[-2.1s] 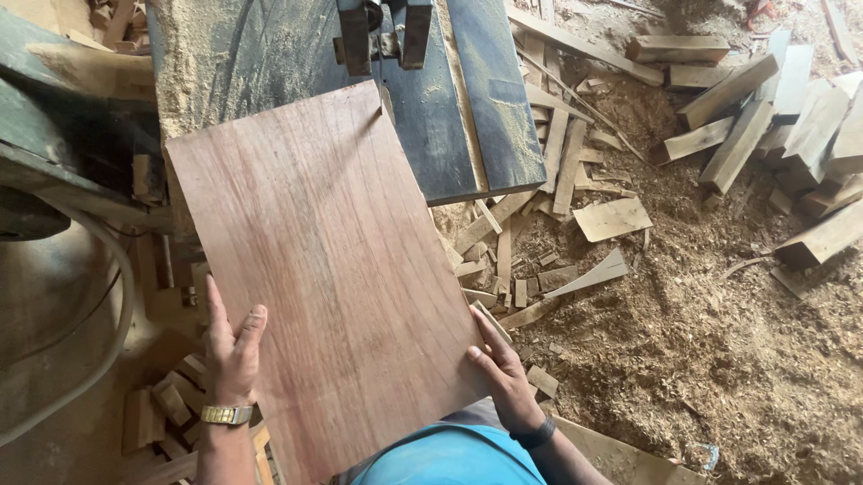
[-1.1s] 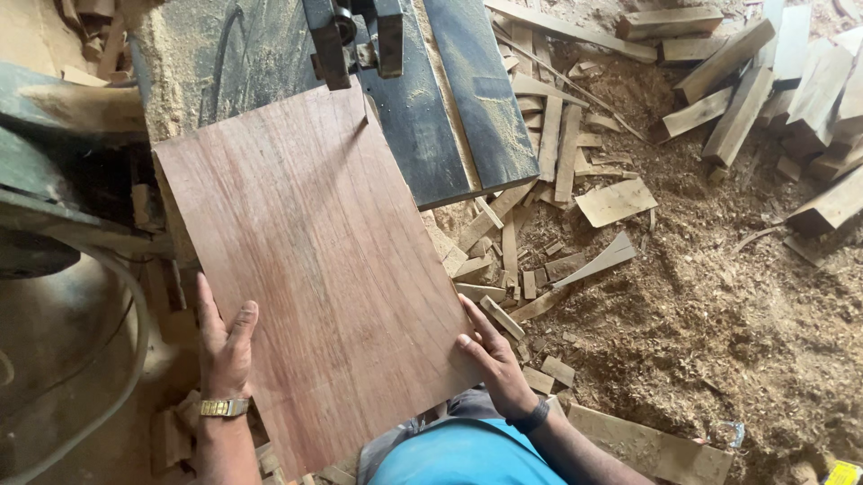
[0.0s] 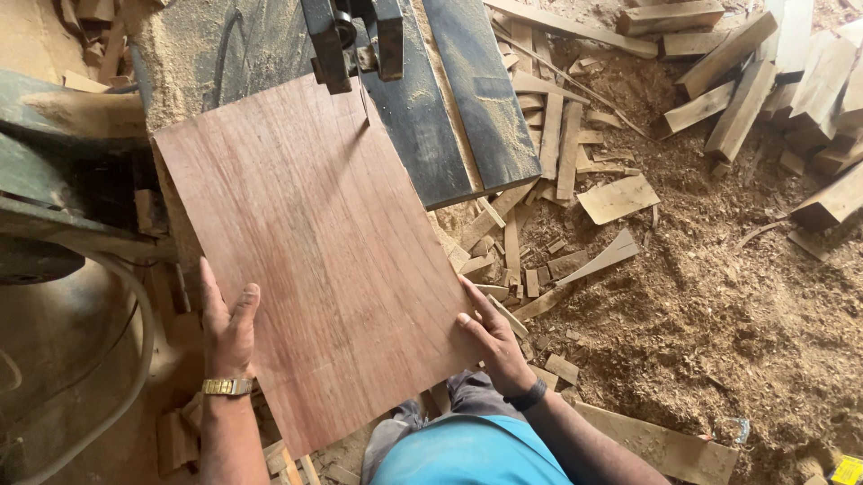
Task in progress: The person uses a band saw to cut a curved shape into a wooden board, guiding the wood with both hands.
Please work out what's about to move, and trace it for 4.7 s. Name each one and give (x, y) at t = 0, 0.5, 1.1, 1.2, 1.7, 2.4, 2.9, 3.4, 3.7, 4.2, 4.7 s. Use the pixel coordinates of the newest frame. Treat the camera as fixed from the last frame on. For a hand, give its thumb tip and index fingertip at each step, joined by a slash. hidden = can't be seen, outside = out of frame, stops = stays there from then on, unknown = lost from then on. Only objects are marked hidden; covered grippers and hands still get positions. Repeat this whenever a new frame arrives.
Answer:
large reddish wooden board: (317, 249) (314, 240) (315, 233) (314, 231) (314, 228) (310, 221) (307, 215) (303, 205) (299, 200) (302, 188) (301, 188)
left hand: (255, 285)/(203, 258) (254, 274)/(199, 246) (274, 340)/(215, 311) (284, 362)/(234, 339) (279, 361)/(241, 338) (279, 353)/(236, 333) (273, 341)/(230, 321) (265, 329)/(221, 310) (259, 323)/(214, 303) (254, 310)/(211, 288) (357, 345)/(292, 274)
right hand: (462, 318)/(461, 280) (459, 310)/(458, 272) (455, 305)/(456, 266) (454, 304)/(454, 265) (453, 303)/(455, 262) (452, 297)/(453, 258) (447, 291)/(448, 249) (440, 284)/(443, 243) (433, 279)/(438, 238) (430, 272)/(435, 230) (425, 268)/(431, 226)

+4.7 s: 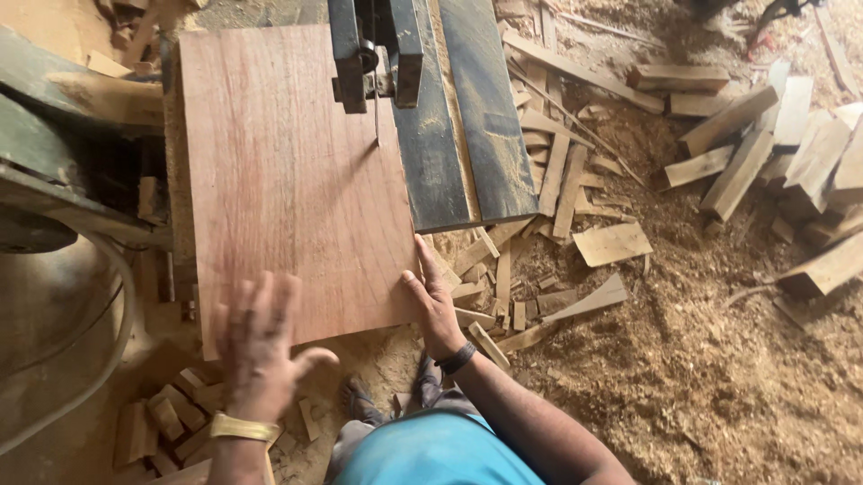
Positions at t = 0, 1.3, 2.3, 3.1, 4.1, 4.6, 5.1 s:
large reddish wooden board: (297, 183) (273, 168) (274, 157) (273, 138) (271, 122) (268, 115) (269, 106)
left hand: (329, 344)/(275, 265) (252, 316)/(284, 270) (250, 299)/(280, 254) (248, 276)/(273, 232) (302, 291)/(267, 210) (297, 280)/(262, 200) (295, 267)/(260, 190)
right hand: (406, 277)/(417, 238) (400, 329)/(399, 277) (394, 319)/(393, 268) (392, 301)/(388, 252) (385, 284)/(383, 236) (381, 275)/(380, 228) (381, 267)/(377, 221)

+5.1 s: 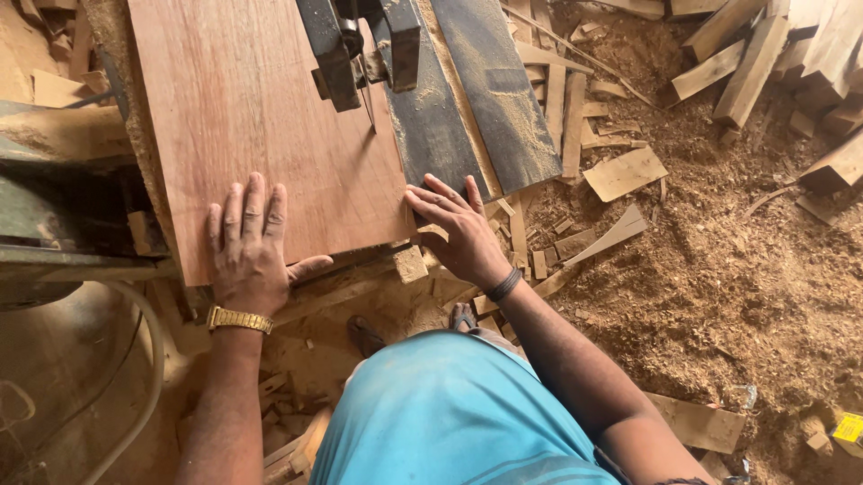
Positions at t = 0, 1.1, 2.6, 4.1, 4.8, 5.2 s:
large reddish wooden board: (263, 90) (268, 80) (266, 74) (261, 59) (256, 50) (255, 45)
left hand: (332, 259)/(275, 186) (398, 230)/(347, 154) (395, 215)/(344, 140) (380, 194)/(337, 120) (375, 184)/(333, 107) (372, 180)/(332, 103)
right hand: (417, 241)/(405, 193) (415, 222)/(404, 176) (418, 95)/(392, 78) (400, 95)/(400, 74) (401, 74)/(387, 44) (408, 73)/(395, 45)

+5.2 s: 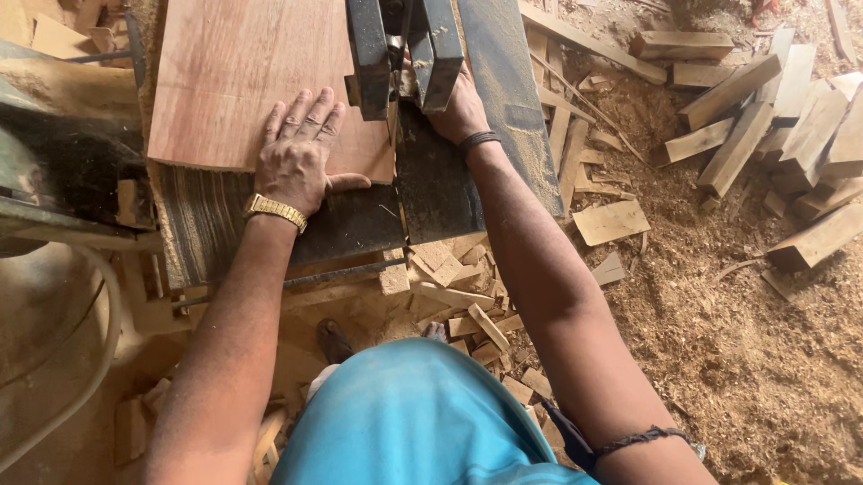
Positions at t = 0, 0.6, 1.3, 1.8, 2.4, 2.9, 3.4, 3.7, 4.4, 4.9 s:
large reddish wooden board: (271, 35) (270, 31) (261, 24) (262, 27) (255, 22) (260, 23) (259, 19) (253, 14) (275, 12) (237, 9)
thin curved wooden offcut strip: hidden hidden hidden hidden (420, 43) (403, 30) (390, 33) outside (459, 136) (485, 230)
left hand: (368, 187)/(340, 105) (366, 181)/(339, 101) (364, 179)/(333, 96) (368, 184)/(330, 99) (362, 179)/(328, 92) (352, 183)/(315, 105) (345, 178)/(312, 103) (328, 174)/(303, 104) (225, 109)/(166, 70) (214, 151)/(149, 117)
right hand: (418, 88)/(409, 60) (422, 96)/(419, 70) (416, 99)/(420, 69) (411, 93)/(396, 56) (409, 87)/(407, 61) (413, 71)/(409, 34) (395, 97)/(395, 37) (444, 50)/(436, 27) (586, 214)/(586, 203) (526, 253)/(528, 242)

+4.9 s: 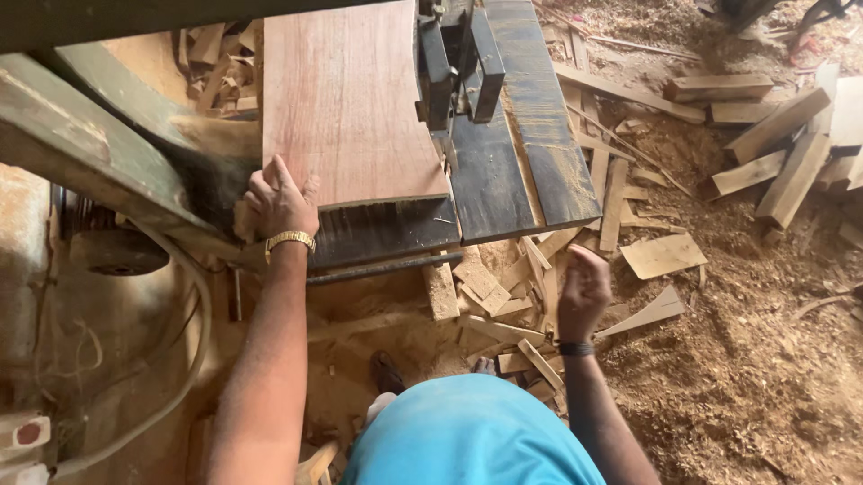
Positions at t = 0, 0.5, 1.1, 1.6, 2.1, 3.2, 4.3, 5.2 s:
large reddish wooden board: (344, 78) (343, 101) (368, 121) (358, 143) (336, 189) (363, 260) (360, 297) (421, 343)
left hand: (317, 181)/(275, 157) (329, 212)/(285, 192) (319, 220)/(265, 203) (318, 252)/(267, 234) (298, 315)/(240, 298) (324, 385)/(283, 379) (372, 413)/(372, 399) (385, 445)/(346, 409)
right hand: (578, 259)/(579, 250) (497, 294)/(490, 285) (507, 310)/(501, 300) (500, 306)/(493, 295) (478, 294)/(459, 285) (483, 341)/(473, 297) (518, 437)/(506, 381) (573, 428)/(565, 391)

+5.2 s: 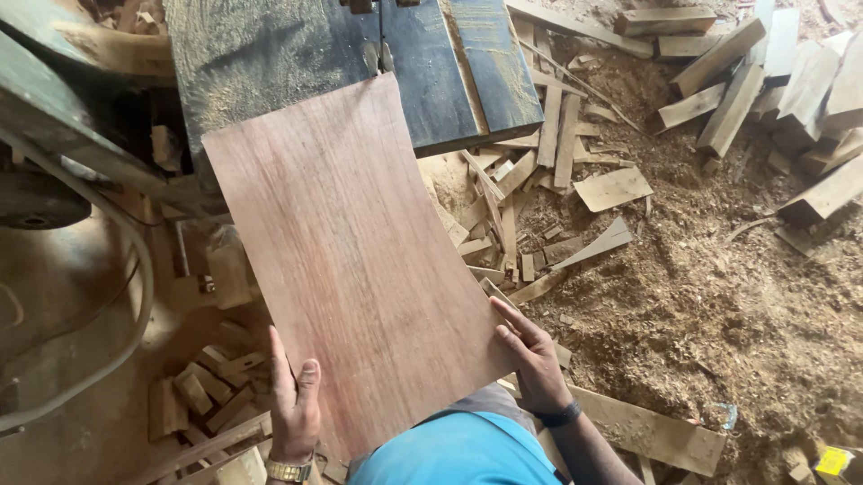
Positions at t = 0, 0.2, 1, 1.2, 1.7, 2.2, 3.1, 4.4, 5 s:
large reddish wooden board: (348, 259) (352, 249) (348, 239) (347, 238) (346, 235) (343, 233) (342, 231) (339, 216) (336, 210)
left hand: (310, 358)/(270, 328) (313, 349)/(276, 321) (321, 345)/(281, 324) (322, 346)/(281, 322) (324, 345)/(282, 321) (325, 346)/(281, 326) (325, 342)/(276, 323) (314, 324)/(271, 302) (312, 317)/(270, 295)
right hand: (500, 332)/(494, 300) (502, 325)/(496, 297) (506, 306)/(499, 281) (505, 304)/(497, 279) (505, 301)/(496, 278) (507, 301)/(499, 277) (506, 297)/(498, 273) (496, 287)/(489, 263) (493, 281)/(487, 256)

